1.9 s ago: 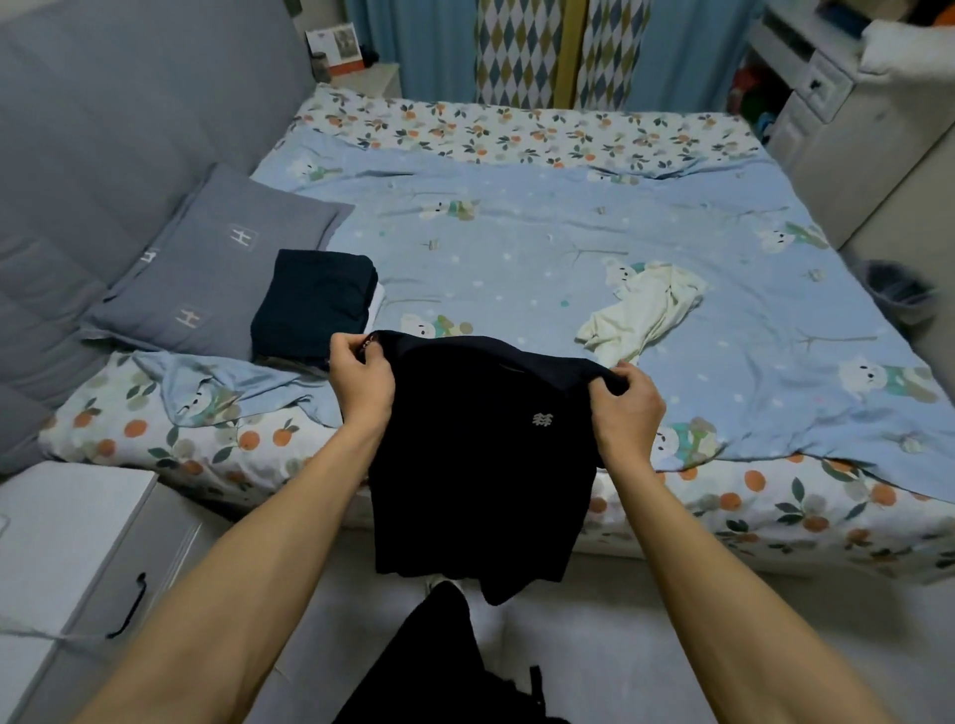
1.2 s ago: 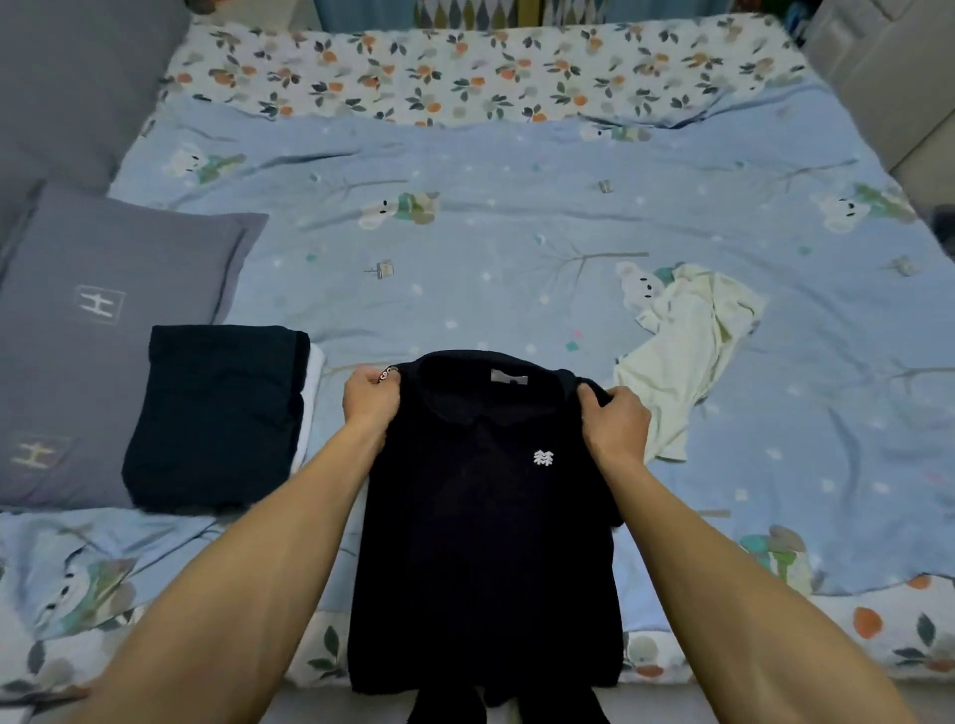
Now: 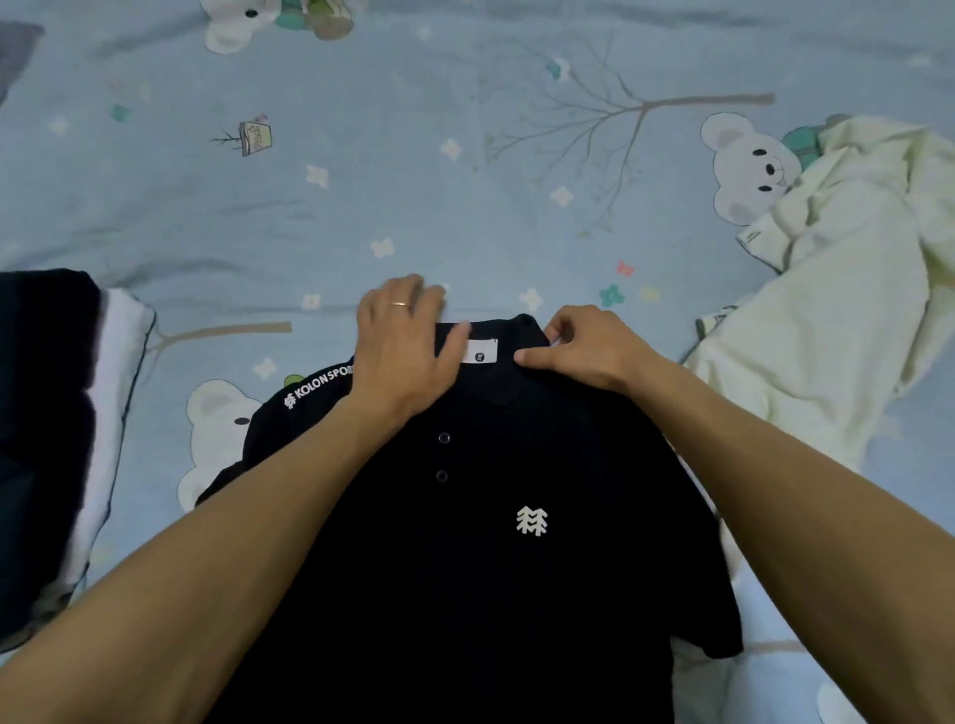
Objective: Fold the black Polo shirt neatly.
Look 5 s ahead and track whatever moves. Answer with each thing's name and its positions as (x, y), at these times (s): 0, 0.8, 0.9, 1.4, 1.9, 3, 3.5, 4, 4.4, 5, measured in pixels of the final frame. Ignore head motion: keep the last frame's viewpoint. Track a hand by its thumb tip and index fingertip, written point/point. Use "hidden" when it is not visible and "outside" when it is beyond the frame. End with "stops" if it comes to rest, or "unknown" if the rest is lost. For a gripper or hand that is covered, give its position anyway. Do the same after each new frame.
black polo shirt: (455, 597) (493, 646) (500, 655) (528, 676) (497, 718) (471, 696) outside (467, 660) (472, 651) (495, 661)
left hand: (459, 322)/(435, 298) (584, 383)/(593, 351) (651, 428)/(652, 387) (670, 421)/(667, 392) (583, 507)/(639, 517) outside outside (523, 507)/(503, 496) (535, 525)/(524, 531) (460, 543)/(465, 545)
right hand: (514, 352)/(547, 347) (729, 447)/(724, 454) (732, 503)/(726, 491) (808, 536)/(811, 529) (700, 597)/(687, 555) outside outside (652, 545)/(642, 509) (625, 467)/(636, 458) (581, 472)/(576, 458)

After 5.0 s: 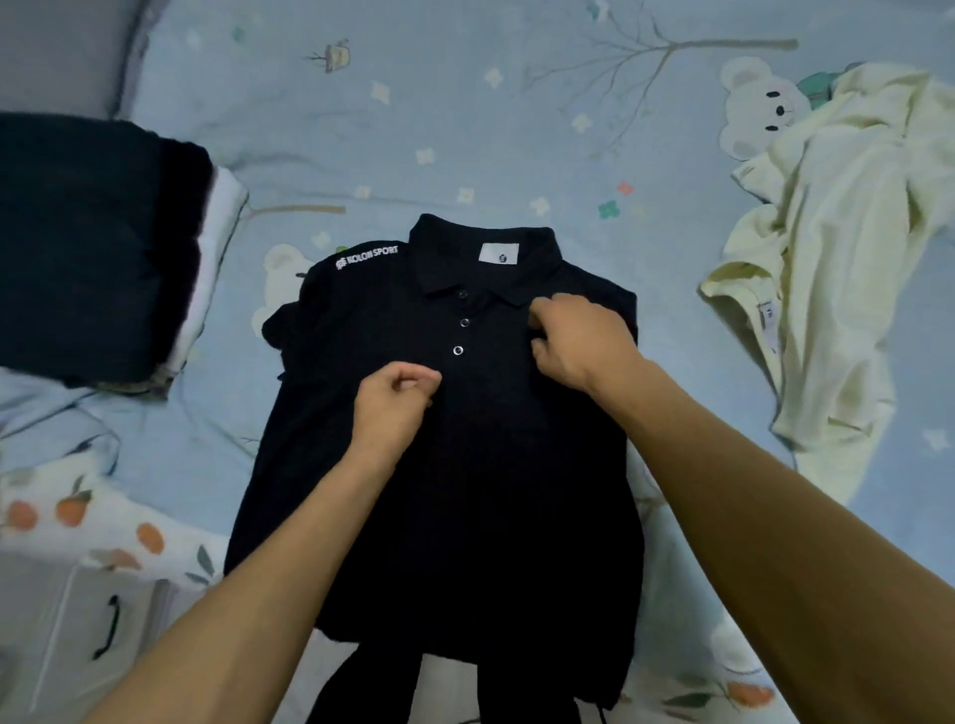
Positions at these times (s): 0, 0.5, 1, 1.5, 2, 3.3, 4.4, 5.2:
black polo shirt: (448, 463) (433, 463) (403, 463) (407, 463) (421, 459) (433, 453) (428, 446) (367, 559)
left hand: (435, 375)/(439, 377) (286, 367)/(294, 387) (194, 362)/(234, 360) (303, 453)/(286, 376) (281, 443)/(277, 405) (342, 280)/(352, 254) (257, 492)/(257, 496) outside
right hand: (537, 335)/(538, 327) (350, 388)/(353, 392) (346, 400)/(357, 398) (363, 360)/(379, 379) (375, 403)/(385, 397) (424, 336)/(437, 343) (338, 513)/(350, 476) outside

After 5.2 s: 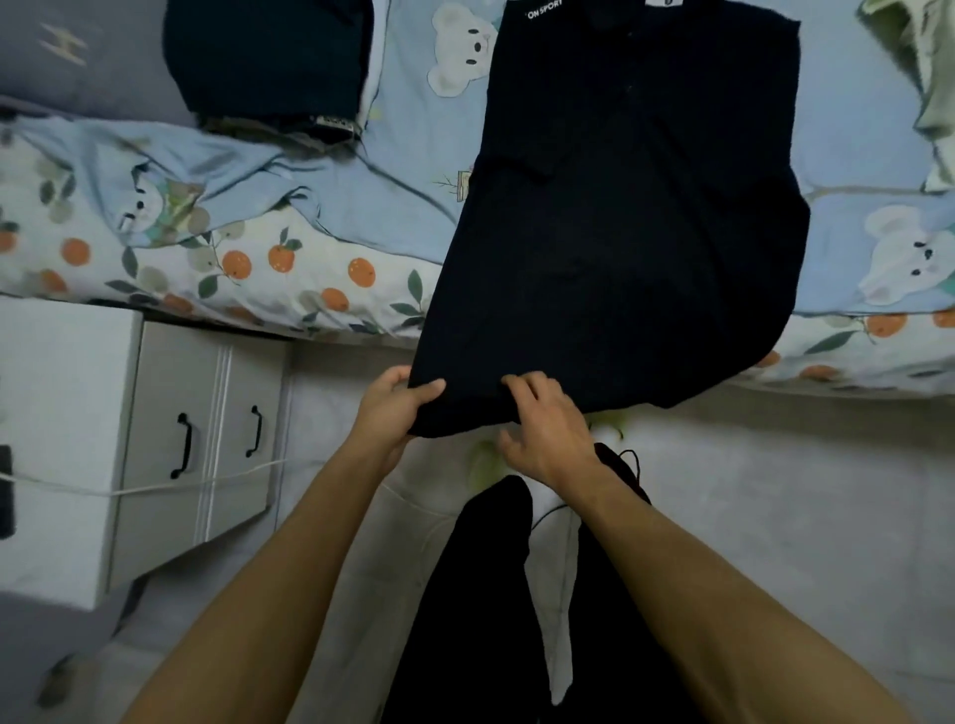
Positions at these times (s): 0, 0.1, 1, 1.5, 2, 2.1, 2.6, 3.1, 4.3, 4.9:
black polo shirt: (619, 209) (622, 208) (661, 156) (663, 102) (624, 98) (624, 107) (619, 104) (618, 103) (670, 72) (652, 93)
left hand: (442, 386)/(433, 378) (444, 394)/(435, 374) (421, 272)/(414, 251) (473, 70)/(484, 44) outside outside outside (589, 84)/(609, 53) (718, 178)/(689, 139) (548, 223)/(549, 166)
right hand: (501, 428)/(508, 378) (479, 437)/(501, 378) (649, 302)/(642, 290) (702, 53)/(679, 66) outside outside outside (688, 158)/(674, 119) (800, 211)/(803, 220) (703, 232)/(716, 163)

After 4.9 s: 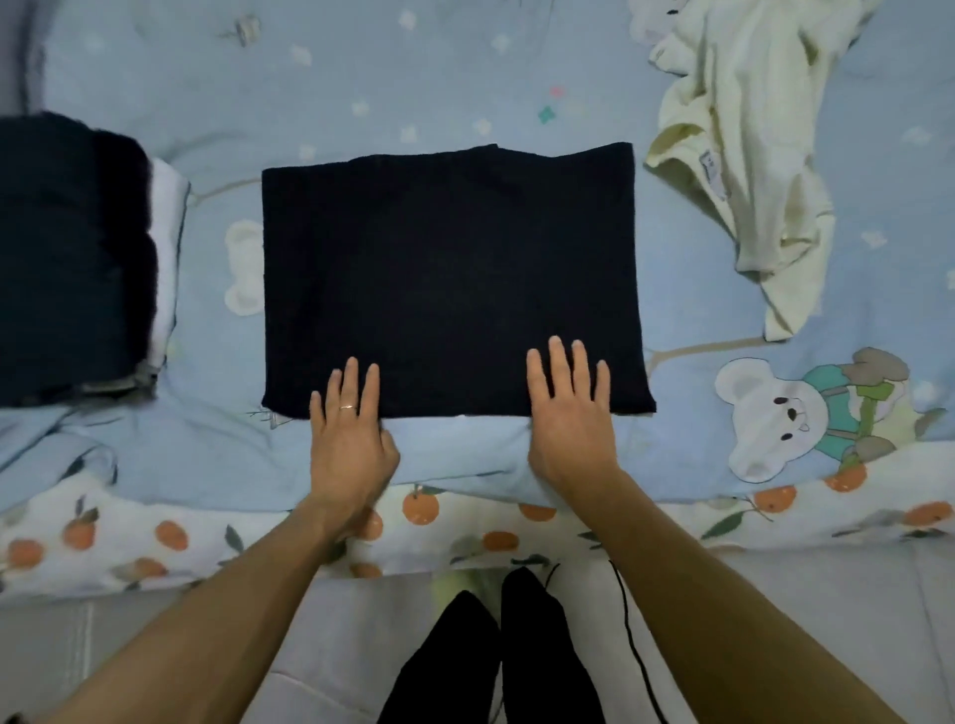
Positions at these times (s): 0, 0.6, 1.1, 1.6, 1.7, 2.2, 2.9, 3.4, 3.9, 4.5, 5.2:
black polo shirt: (452, 284) (403, 349) (359, 491) (434, 407) (446, 408) (459, 380) (443, 376) (433, 376) (439, 381) (470, 385) (341, 378)
left hand: (378, 432)/(367, 370) (205, 434)/(227, 424) (35, 315)/(75, 309) (348, 334)/(350, 306) (365, 318)/(370, 277) (423, 252)/(415, 245) (287, 250)/(276, 257) (359, 311)/(361, 278) (486, 291)/(464, 250) (586, 283)/(604, 280) (265, 344)/(288, 323)
right hand: (547, 416)/(537, 344) (629, 395)/(602, 408) (626, 219)/(611, 210) (504, 305)/(509, 287) (526, 298)/(529, 258) (572, 240)/(574, 226) (368, 282)/(380, 256) (387, 325)/(396, 280) (571, 294)/(597, 256) (588, 400)/(587, 394) (278, 428)/(303, 428)

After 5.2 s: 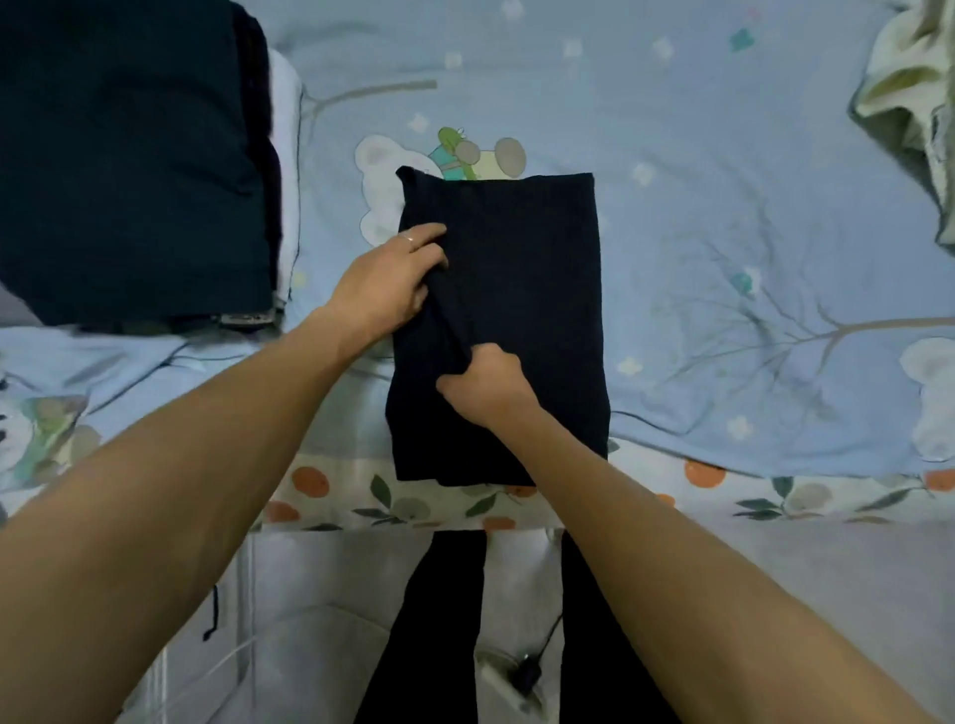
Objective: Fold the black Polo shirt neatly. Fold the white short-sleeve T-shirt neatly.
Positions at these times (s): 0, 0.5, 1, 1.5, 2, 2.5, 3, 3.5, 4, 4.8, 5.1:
black polo shirt: (500, 328) (504, 334) (495, 333) (493, 261) (492, 256) (494, 268) (490, 243) (493, 285) (274, 287) (118, 198) (118, 198)
left hand: (412, 286)/(434, 264) (382, 389)/(441, 341) (384, 393)/(455, 355) (407, 300)/(404, 307) (404, 232)/(398, 243) (447, 223)/(419, 180) (446, 280)/(442, 267) (457, 297)/(452, 288) outside/(18, 266) outside (262, 19)/(304, 7)
right hand: (441, 379)/(459, 379) (561, 375)/(541, 329) (601, 414)/(548, 374) (573, 247)/(565, 275) (590, 216)/(600, 235) (540, 233)/(581, 186) (590, 178)/(591, 204) (546, 295)/(546, 289) (168, 221)/(199, 237) outside/(14, 183) (580, 139)/(579, 100)

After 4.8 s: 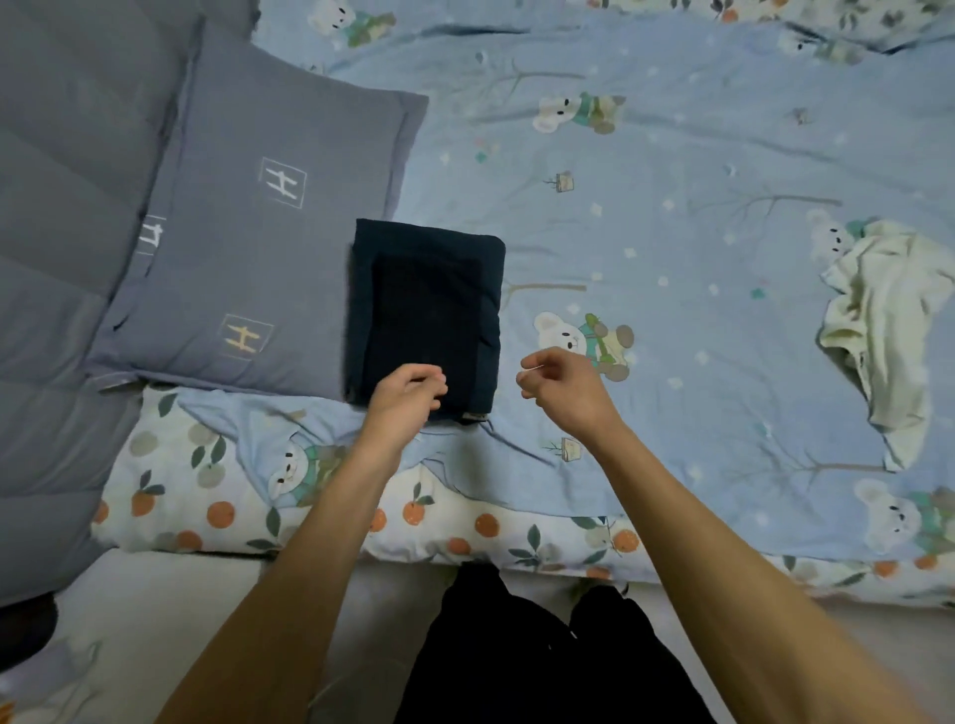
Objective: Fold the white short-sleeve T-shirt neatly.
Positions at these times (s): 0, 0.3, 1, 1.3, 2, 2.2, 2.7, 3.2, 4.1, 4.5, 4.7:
white short-sleeve T-shirt: (888, 328) (888, 328) (888, 328) (892, 331) (942, 423) (844, 500) (821, 549) (784, 515) (793, 475) (738, 474) (762, 486)
left hand: (437, 375)/(444, 370) (699, 374)/(708, 371) (932, 419)/(911, 429) (928, 413)/(935, 424) outside outside outside outside outside (793, 490)/(800, 463) (830, 521)/(856, 540)
right hand: (523, 375)/(522, 368) (768, 409)/(769, 399) outside outside (934, 532)/(934, 451) outside/(934, 527) outside outside outside outside outside

